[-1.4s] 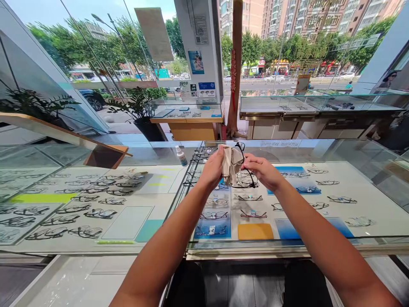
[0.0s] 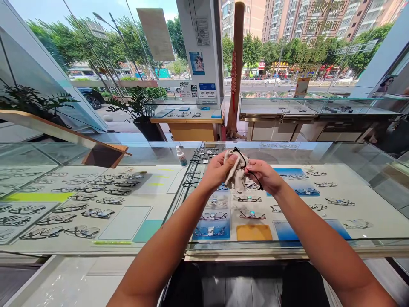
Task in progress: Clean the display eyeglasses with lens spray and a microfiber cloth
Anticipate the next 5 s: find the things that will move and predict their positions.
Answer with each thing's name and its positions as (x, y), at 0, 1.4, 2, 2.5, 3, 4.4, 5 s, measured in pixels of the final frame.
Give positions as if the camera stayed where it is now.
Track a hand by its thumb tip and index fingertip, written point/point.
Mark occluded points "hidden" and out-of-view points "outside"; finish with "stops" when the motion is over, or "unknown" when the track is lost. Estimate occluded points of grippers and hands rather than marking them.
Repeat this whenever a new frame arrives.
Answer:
black half-rim eyeglasses: (245, 167) (262, 155) (255, 154) (251, 167) (250, 160) (247, 87) (245, 90)
beige microfiber cloth: (235, 171) (256, 216) (249, 216) stops
left hand: (239, 157)/(239, 161) (266, 223)/(262, 222) (234, 155)/(234, 162) (250, 176)/(245, 147) (247, 168)/(233, 145) (232, 109)/(212, 84) (230, 107)/(213, 86)
right hand: (245, 167)/(245, 172) (265, 150)/(264, 156) (262, 154)/(262, 161) (255, 171)/(256, 175) (264, 152)/(259, 152) (267, 107)/(288, 76) (265, 107)/(278, 79)

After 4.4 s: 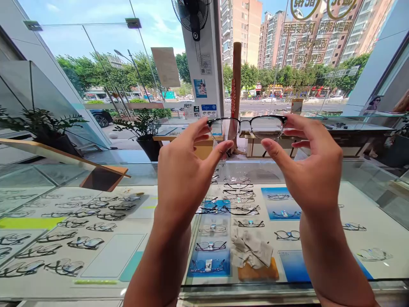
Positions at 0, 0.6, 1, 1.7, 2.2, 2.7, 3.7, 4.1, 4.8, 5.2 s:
left hand: (232, 144)/(214, 121) (230, 142)/(214, 123) (229, 145)/(217, 126) (230, 140)/(212, 121) (233, 139)/(211, 123) (232, 140)/(215, 127) (231, 137)/(215, 124) (232, 136)/(210, 119) (231, 139)/(216, 123) (230, 135)/(212, 114)
right hand: (265, 143)/(282, 115) (263, 143)/(273, 118) (262, 143)/(273, 119) (259, 143)/(269, 123) (260, 143)/(269, 122) (261, 141)/(270, 121) (262, 139)/(272, 118) (261, 140)/(269, 121) (261, 141)/(272, 113) (264, 139)/(272, 112)

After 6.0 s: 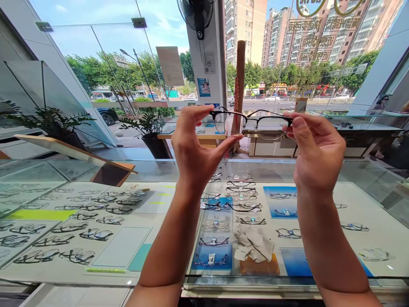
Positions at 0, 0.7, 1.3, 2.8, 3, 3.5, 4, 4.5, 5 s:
black half-rim eyeglasses: (251, 123) (254, 126) (253, 123) (269, 124) (265, 121) (274, 108) (215, 166) (207, 181) (206, 180)
left hand: (240, 137)/(215, 109) (243, 144)/(221, 114) (247, 144)/(214, 114) (241, 126)/(252, 133) (240, 127)/(254, 139) (227, 123)/(231, 131) (101, 114)/(112, 119) (114, 119)/(108, 121) (94, 115)/(111, 116)
right hand: (294, 120)/(290, 117) (297, 118)/(293, 116) (296, 119)/(290, 121) (252, 141)/(256, 138) (251, 146)/(255, 144) (263, 137)/(266, 136) (218, 173)/(217, 174) (209, 186)/(212, 190) (208, 187)/(212, 191)

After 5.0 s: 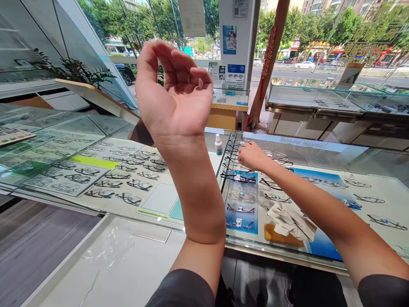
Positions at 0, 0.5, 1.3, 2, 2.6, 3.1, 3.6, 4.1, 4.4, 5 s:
thin-rimmed eyeglasses with dark temples: (245, 144) (243, 145) (298, 154) (289, 158) (290, 157) (292, 159) (299, 157) (300, 152) stops
left hand: (140, 43)/(159, 47) (136, 10)/(140, 31) (285, 151)/(279, 155) (289, 159)/(281, 163) (293, 162)/(283, 163) (287, 157)/(279, 160) (271, 140)/(262, 141) (298, 166)/(289, 169) stops
right hand: (241, 158)/(243, 163) (243, 150)/(242, 152) (304, 156)/(297, 154) (298, 158)/(289, 158) (295, 157)/(290, 158) (298, 157)/(294, 159) (304, 156)/(301, 159) (310, 152)/(309, 155) stops

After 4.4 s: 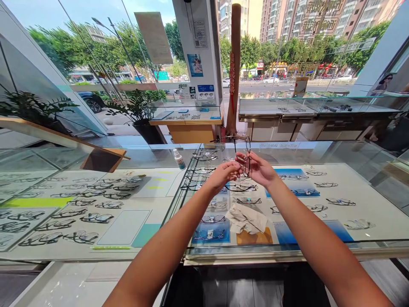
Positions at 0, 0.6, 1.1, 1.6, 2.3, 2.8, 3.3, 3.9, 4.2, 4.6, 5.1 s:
small lens spray bottle: (180, 159) (180, 159) (180, 159) (180, 159) (180, 159) (175, 156) (190, 148) (222, 164) (223, 165) (229, 170) (232, 174)
thin-rimmed eyeglasses with dark temples: (242, 156) (241, 156) (240, 157) (243, 158) (234, 156) (251, 153) (256, 153) (238, 163) (238, 165) (245, 160) (251, 156)
left hand: (241, 167)/(239, 170) (241, 168)/(238, 171) (242, 166)/(236, 173) (234, 158)/(230, 163) (230, 155)/(224, 162) (177, 150)/(163, 149) (197, 147)/(195, 145) (224, 153)/(228, 166) (228, 155)/(227, 166) (239, 167)/(233, 174) (245, 177)/(233, 180)
right hand: (248, 154)/(249, 156) (247, 155)/(248, 158) (246, 156)/(247, 158) (249, 154)/(250, 153) (242, 155)/(246, 155) (249, 152)/(252, 151) (252, 150)/(254, 151) (238, 164)/(239, 168) (234, 167)/(237, 170) (243, 158)/(245, 162) (249, 154)/(250, 157)

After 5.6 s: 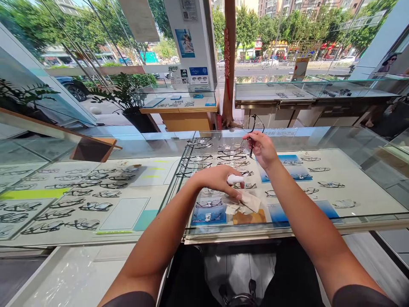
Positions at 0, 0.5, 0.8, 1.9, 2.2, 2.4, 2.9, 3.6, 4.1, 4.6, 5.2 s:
beige microfiber cloth: (243, 203) (242, 202) (232, 192) (210, 166) (212, 161) (209, 164) (212, 168) (231, 173) (234, 173) (236, 167) (228, 161)
small lens spray bottle: (233, 180) (238, 186) (228, 163) (194, 144) (188, 138) (191, 139) (186, 145) (213, 148) (215, 149) (218, 150) (250, 141)
thin-rimmed eyeglasses with dark temples: (251, 138) (251, 138) (251, 138) (229, 154) (234, 151) (236, 148) (235, 145) (240, 139) (240, 137) (237, 133) (226, 126)
left hand: (240, 201)/(241, 192) (241, 198)/(240, 195) (239, 175)/(235, 176) (210, 139)/(202, 149) (207, 139)/(202, 147) (210, 139)/(206, 147) (203, 148)/(201, 158) (233, 155)/(227, 151) (234, 154)/(230, 156) (239, 155)/(233, 153) (234, 150)/(231, 147)
right hand: (249, 134)/(250, 137) (249, 134)/(250, 137) (250, 133)/(251, 137) (230, 155)/(231, 159) (235, 146)/(236, 149) (234, 145)/(235, 146) (232, 144)/(234, 147) (236, 145)/(236, 146) (239, 142)/(240, 144) (239, 140)/(242, 141) (264, 128)/(263, 130)

